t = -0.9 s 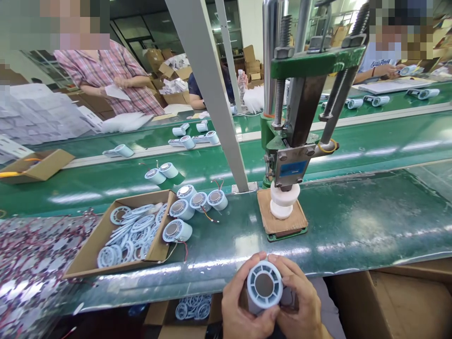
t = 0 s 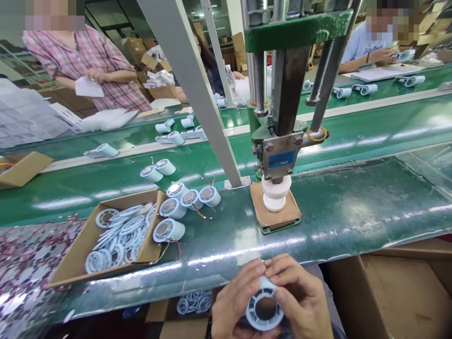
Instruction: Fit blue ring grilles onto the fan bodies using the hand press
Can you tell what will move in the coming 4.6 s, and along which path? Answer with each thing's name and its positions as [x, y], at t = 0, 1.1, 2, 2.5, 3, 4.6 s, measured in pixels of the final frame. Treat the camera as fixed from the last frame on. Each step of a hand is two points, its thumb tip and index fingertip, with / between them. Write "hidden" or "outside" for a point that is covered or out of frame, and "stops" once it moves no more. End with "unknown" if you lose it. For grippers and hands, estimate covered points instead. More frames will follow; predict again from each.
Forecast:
light blue fan body with ring grille: [265, 306] [269, 297] [251, 211] [273, 198] [276, 203] [231, 228]
hand press lever with red grip: [328, 73] [328, 73] [328, 73] [338, 35] [365, 228] hidden
left hand: [275, 323]/[261, 284] [276, 307]/[264, 268] [259, 223]/[251, 199] [286, 200]/[278, 182] [286, 208]/[266, 173] [231, 237]/[237, 214]
right hand: [275, 290]/[270, 291] [271, 276]/[271, 276] [418, 37]/outside unknown

